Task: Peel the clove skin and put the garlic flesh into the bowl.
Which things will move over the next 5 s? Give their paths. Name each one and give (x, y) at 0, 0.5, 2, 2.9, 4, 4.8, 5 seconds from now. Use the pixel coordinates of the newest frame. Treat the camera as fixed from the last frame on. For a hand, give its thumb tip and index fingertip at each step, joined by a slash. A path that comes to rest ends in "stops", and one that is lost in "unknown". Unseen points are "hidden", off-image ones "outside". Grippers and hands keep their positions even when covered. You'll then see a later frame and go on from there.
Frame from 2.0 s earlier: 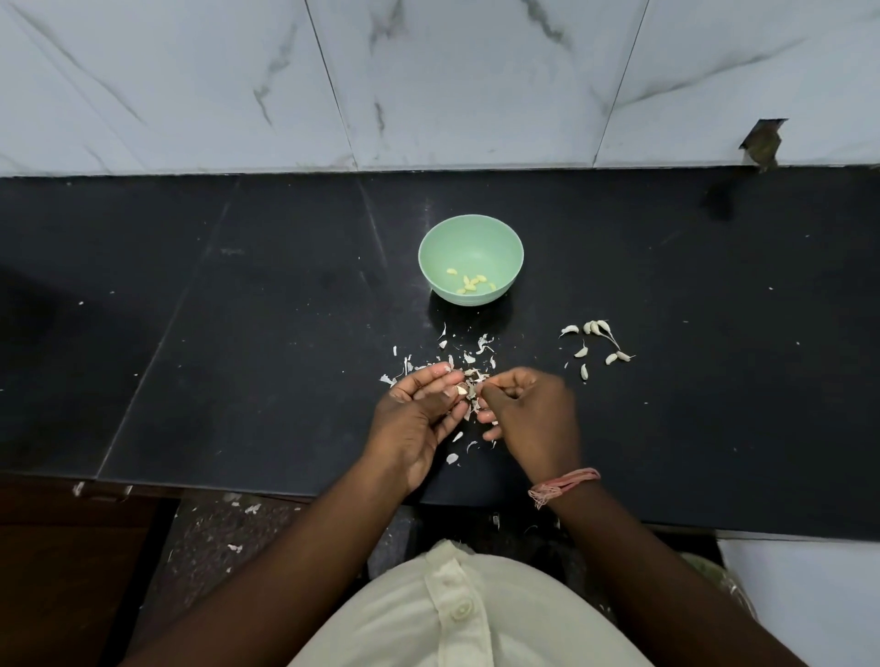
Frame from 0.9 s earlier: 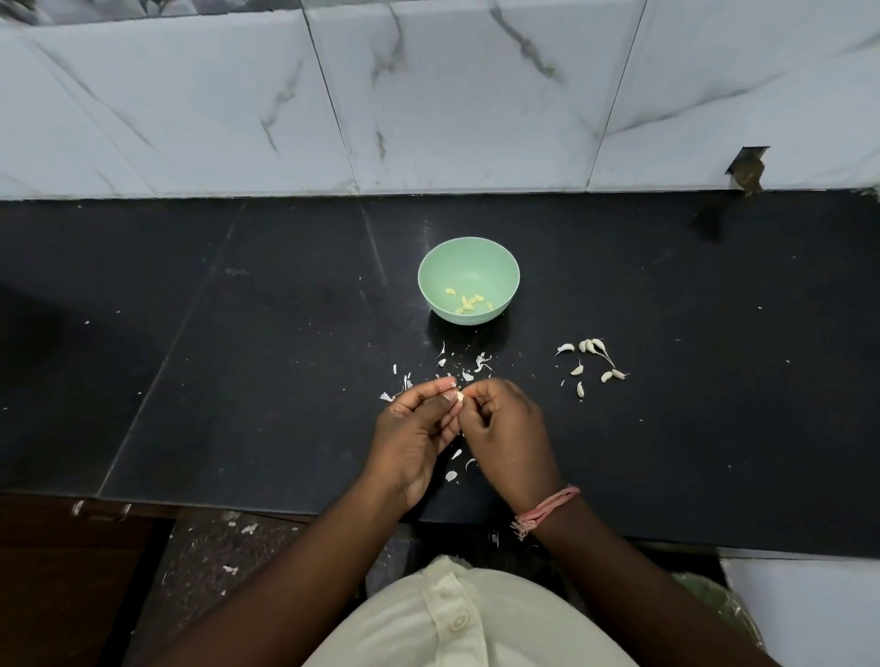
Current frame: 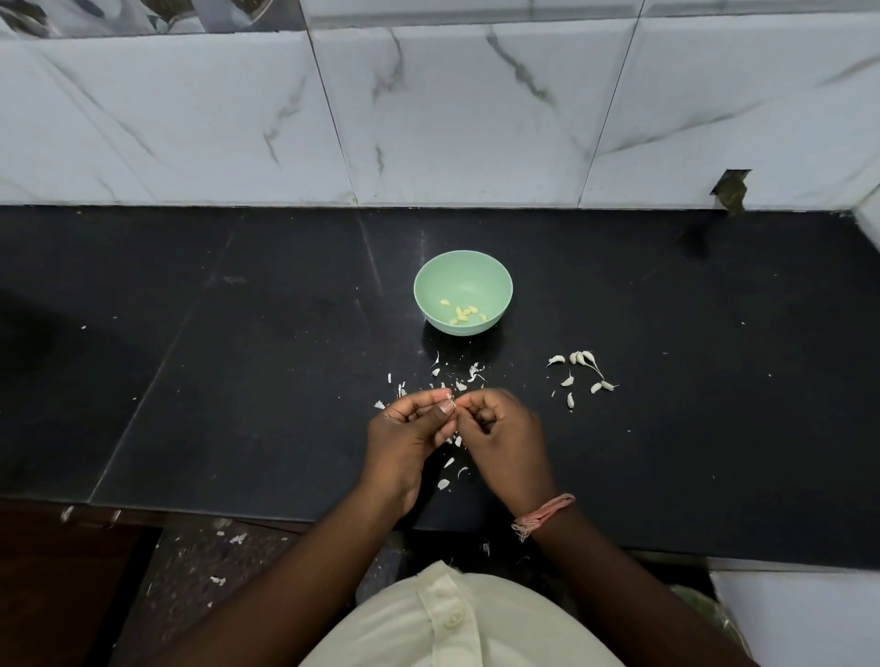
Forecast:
left hand: (449, 410)/(448, 396) (445, 405)/(446, 395) (442, 408)/(445, 393) (447, 409)/(446, 398) (440, 405)/(433, 372) stops

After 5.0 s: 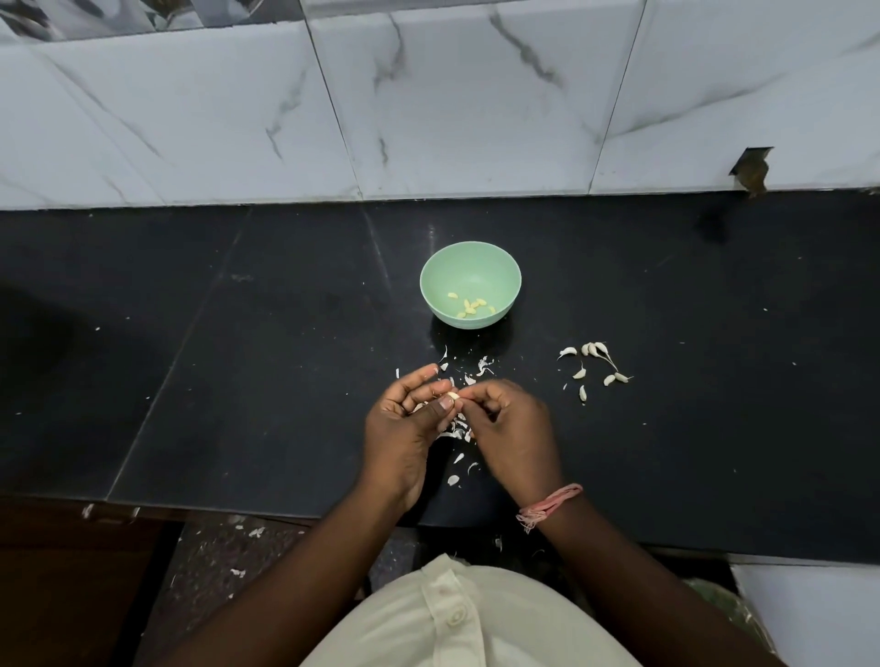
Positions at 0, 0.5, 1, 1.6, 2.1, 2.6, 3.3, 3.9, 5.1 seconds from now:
left hand: (451, 402)/(437, 370) (449, 397)/(446, 375) (445, 395)/(442, 378) (453, 398)/(449, 379) (457, 402)/(451, 378) (456, 401)/(450, 379) (449, 393)/(442, 373) (452, 403)/(441, 380) (455, 394)/(453, 382)
right hand: (462, 403)/(458, 400) (476, 395)/(463, 401) (465, 398)/(459, 392) (465, 400)/(459, 395) (465, 405)/(472, 409) (464, 410)/(470, 413) (486, 373)/(494, 407) (471, 397)/(463, 383) (468, 395)/(465, 397)

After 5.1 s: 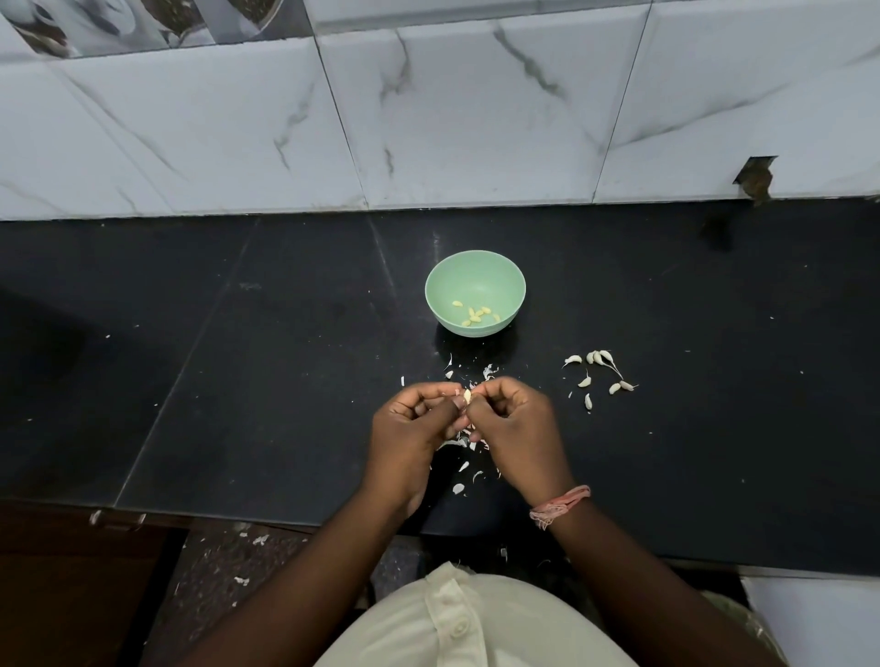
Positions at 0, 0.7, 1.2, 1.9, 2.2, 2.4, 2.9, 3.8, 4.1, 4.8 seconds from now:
left hand: (460, 403)/(458, 391) (455, 403)/(450, 386) (462, 404)/(462, 388) (460, 401)/(459, 384) (463, 401)/(476, 398) (464, 389)/(478, 396) (456, 399)/(451, 385) (452, 388)/(442, 372) stops
right hand: (473, 403)/(470, 405) (479, 391)/(476, 388) (472, 395)/(465, 396) (474, 395)/(468, 400) (476, 401)/(473, 401) (474, 401)/(472, 406) (492, 399)/(492, 397) (469, 399)/(464, 396) (471, 395)/(464, 383) (475, 394)/(470, 396)

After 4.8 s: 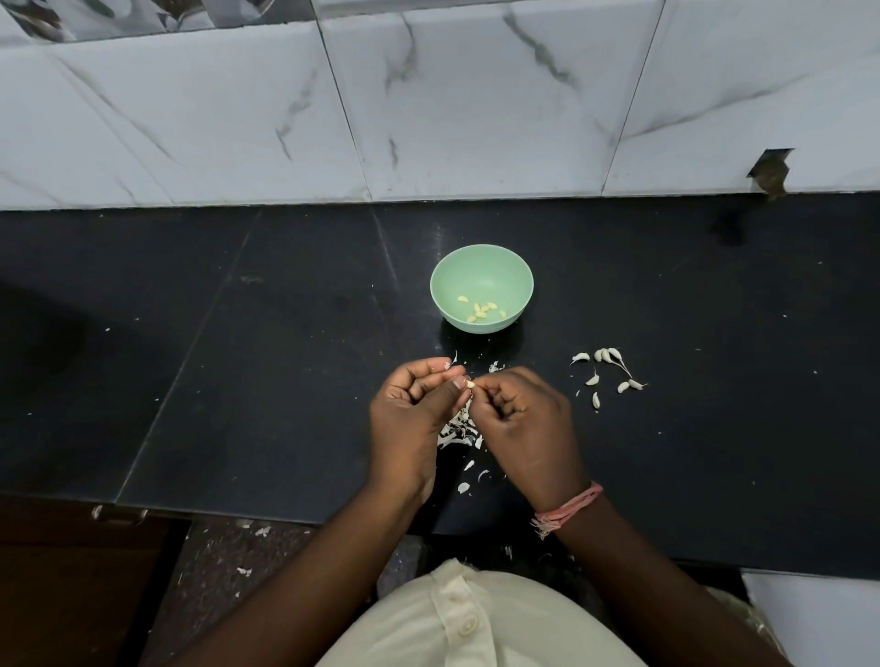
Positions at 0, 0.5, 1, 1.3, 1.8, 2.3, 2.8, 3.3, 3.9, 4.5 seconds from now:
left hand: (460, 387)/(449, 366) (463, 387)/(451, 368) (468, 391)/(466, 376) (476, 397)/(485, 364) (467, 392)/(475, 372) (454, 378)/(458, 371) (449, 379)/(459, 373) (466, 388)/(469, 371) (467, 380)/(472, 369) (460, 377)/(466, 365)
right hand: (482, 394)/(477, 395) (487, 397)/(481, 401) (488, 409)/(490, 420) (492, 403)/(492, 412) (506, 385)/(492, 387) (502, 383)/(499, 386) (491, 380)/(498, 396) (474, 390)/(471, 382) (473, 384)/(475, 385) (515, 380)/(508, 379)

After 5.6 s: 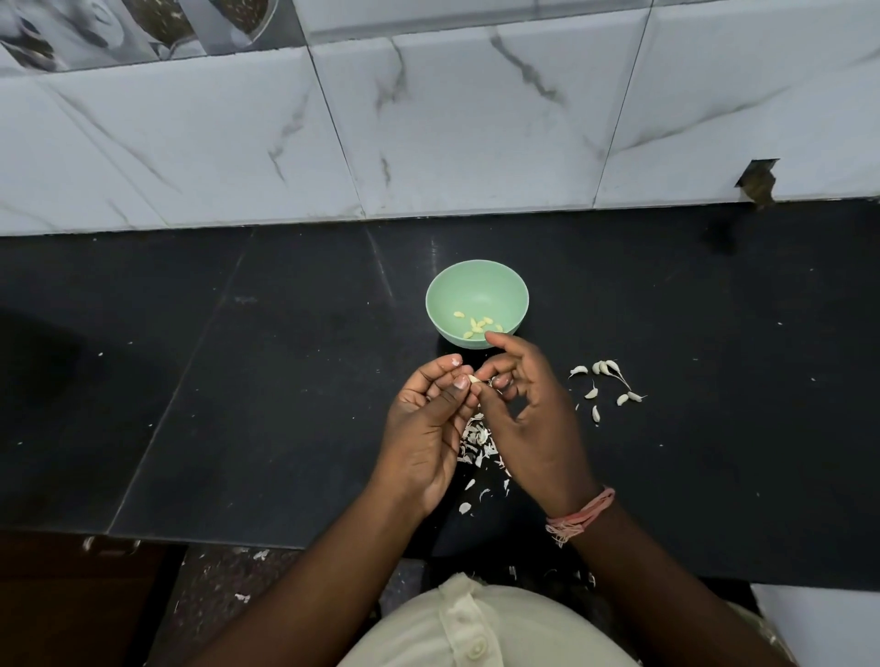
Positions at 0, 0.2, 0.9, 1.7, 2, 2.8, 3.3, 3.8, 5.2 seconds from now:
small pale garlic clove: (474, 380) (474, 381) (477, 383) (480, 377) (482, 376) (465, 333) (460, 332) stops
left hand: (467, 384)/(462, 360) (468, 385)/(463, 358) (473, 385)/(467, 354) (473, 379)/(464, 359) (476, 380)/(467, 364) (463, 337)/(453, 331) (463, 350)/(455, 333) (454, 393)/(487, 400) (495, 409)/(513, 402)
right hand: (482, 388)/(486, 334) (482, 390)/(485, 336) (493, 388)/(490, 353) (490, 380)/(496, 349) (495, 381)/(500, 360) (519, 382)/(523, 367) (523, 403)/(513, 390) (508, 407)/(505, 386) (509, 411)/(501, 419)

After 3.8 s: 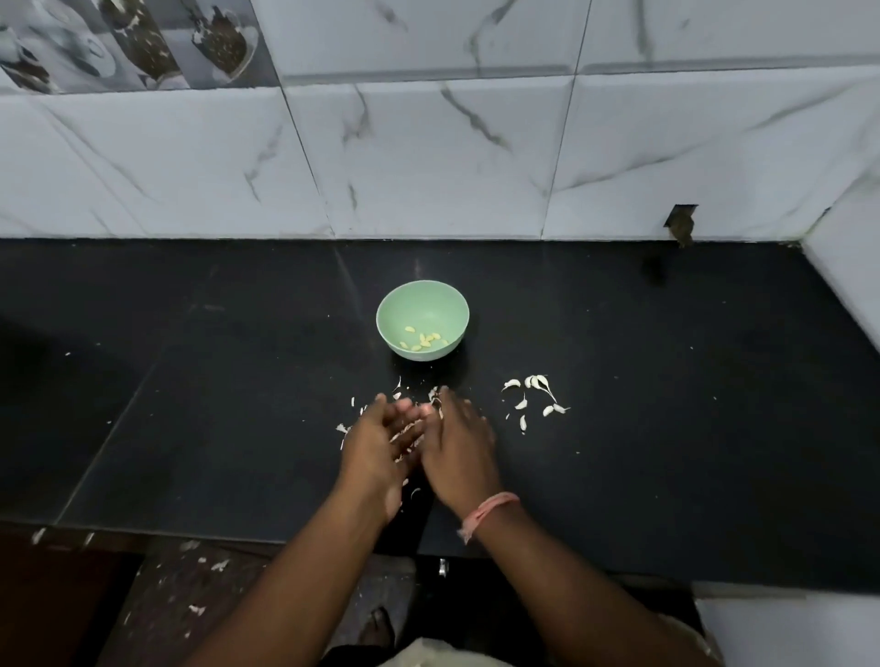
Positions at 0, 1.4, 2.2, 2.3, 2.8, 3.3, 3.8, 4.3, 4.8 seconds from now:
curved white garlic clove: (512, 384) hidden hidden hidden (438, 398) (412, 399) (423, 396) stops
left hand: (386, 397)/(416, 404) (430, 415)/(445, 408) (426, 410)/(442, 399) (428, 411)/(442, 401) (423, 409)/(439, 397) (417, 410)/(418, 399) (416, 400)/(419, 391) (416, 406)/(428, 395) (409, 403)/(422, 395)
right hand: (434, 410)/(438, 393) (443, 417)/(437, 424) (444, 412)/(440, 406) (444, 411)/(439, 405) (438, 396)/(436, 388) (425, 400)/(407, 400) (426, 400)/(414, 396) (429, 398)/(424, 401) (435, 394)/(427, 389)

